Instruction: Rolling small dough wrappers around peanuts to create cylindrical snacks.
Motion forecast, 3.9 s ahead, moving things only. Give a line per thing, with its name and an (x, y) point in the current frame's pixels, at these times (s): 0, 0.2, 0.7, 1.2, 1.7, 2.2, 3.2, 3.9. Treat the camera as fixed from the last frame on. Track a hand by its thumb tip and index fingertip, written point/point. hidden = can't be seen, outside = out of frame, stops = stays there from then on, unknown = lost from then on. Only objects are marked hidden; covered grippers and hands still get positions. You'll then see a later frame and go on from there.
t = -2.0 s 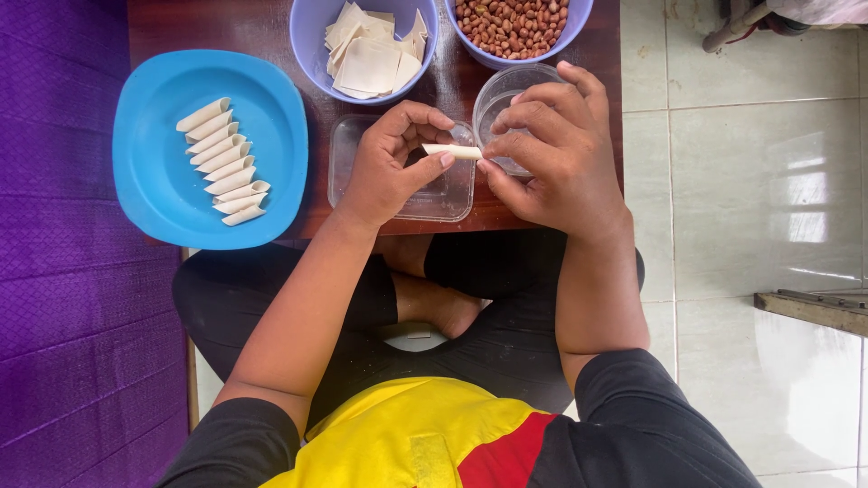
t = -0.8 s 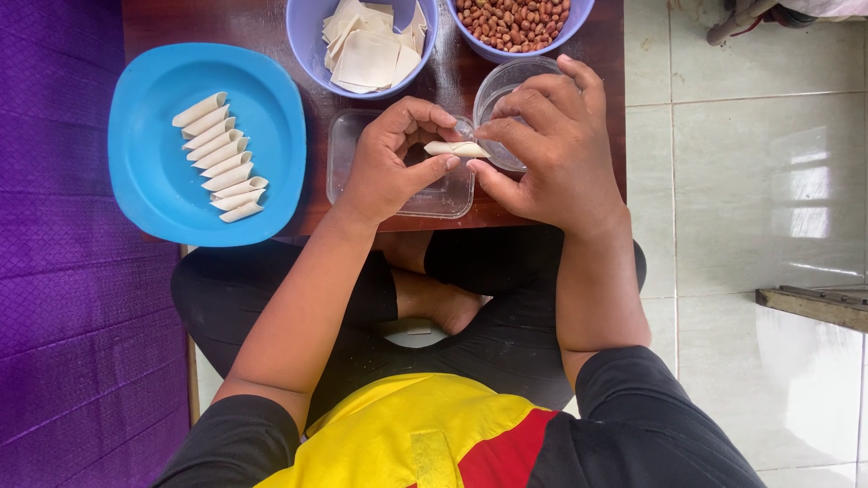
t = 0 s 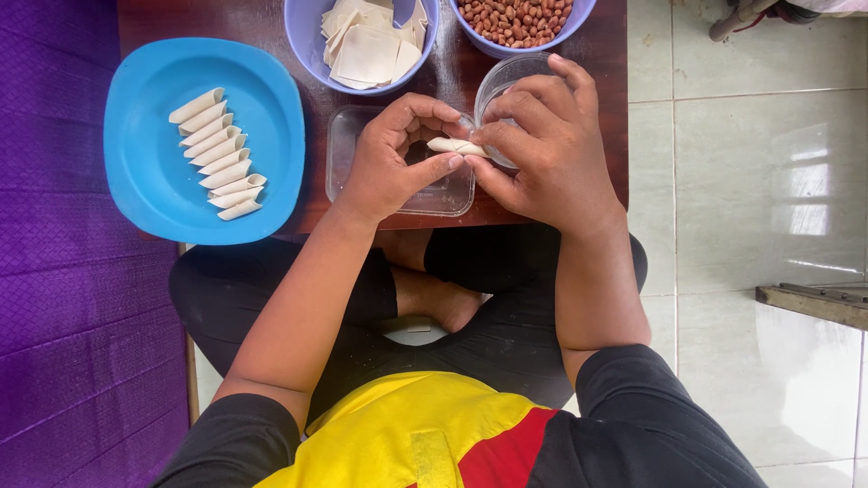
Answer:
left hand: (461, 167)/(451, 119) (459, 166)/(450, 123) (457, 166)/(447, 125) (458, 168)/(451, 125) (461, 167)/(460, 123) (464, 163)/(467, 143) stops

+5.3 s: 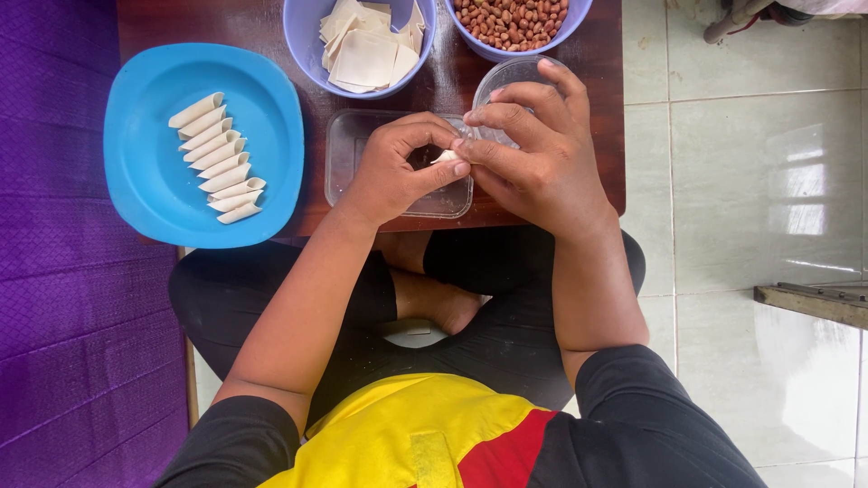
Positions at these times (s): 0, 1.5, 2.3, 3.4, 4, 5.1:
rolled white dough wrapper: (452, 156) (454, 155) (453, 154) (466, 159) (383, 247) (289, 290)
left hand: (463, 171)/(462, 155) (464, 171)/(461, 155) (460, 167)/(457, 155) (442, 158)/(436, 148) (384, 246)/(379, 230) (290, 296)/(273, 292)
right hand: (467, 153)/(459, 145) (470, 154)/(478, 147) (462, 152)/(472, 142) (470, 159)/(474, 151) (381, 250)/(384, 252) (293, 299)/(288, 284)

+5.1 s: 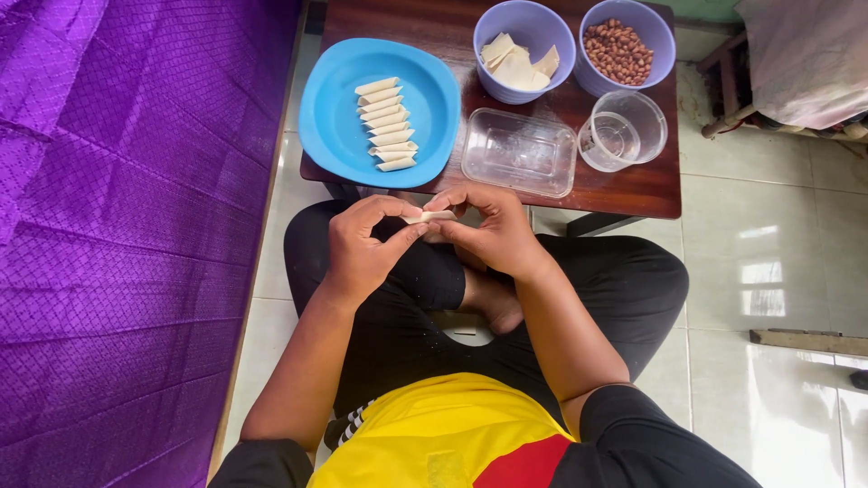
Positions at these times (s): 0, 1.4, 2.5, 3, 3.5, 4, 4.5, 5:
rolled white dough wrapper: (429, 217) (404, 79) (395, 79) (394, 74) (394, 73) (399, 71) (394, 61) (395, 60)
left hand: (426, 224)/(420, 213) (389, 102)/(390, 71) (395, 75)/(386, 64) (397, 75)/(387, 63) (395, 72)/(387, 61) (397, 78)/(390, 63) (399, 79)/(392, 57) (406, 92)/(398, 61)
right hand: (427, 227)/(430, 211) (405, 74)/(400, 63) (406, 65)/(402, 65) (406, 66)/(400, 62) (404, 66)/(398, 59) (405, 67)/(399, 58) (405, 63)/(401, 59) (409, 61)/(398, 48)

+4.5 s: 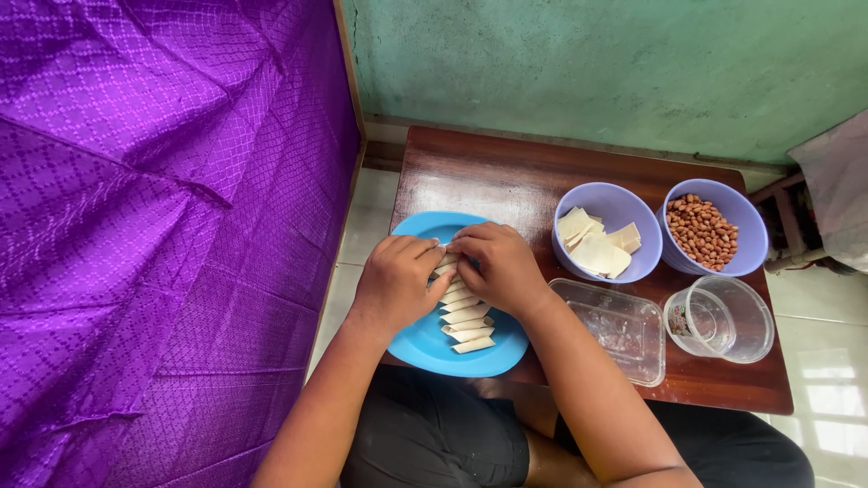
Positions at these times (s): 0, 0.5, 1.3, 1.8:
left hand: (450, 270)/(444, 251) (457, 283)/(449, 255) (455, 320)/(454, 271) (456, 317)/(453, 269)
right hand: (457, 258)/(452, 254) (463, 261)/(452, 249) (469, 324)/(464, 277) (468, 323)/(464, 274)

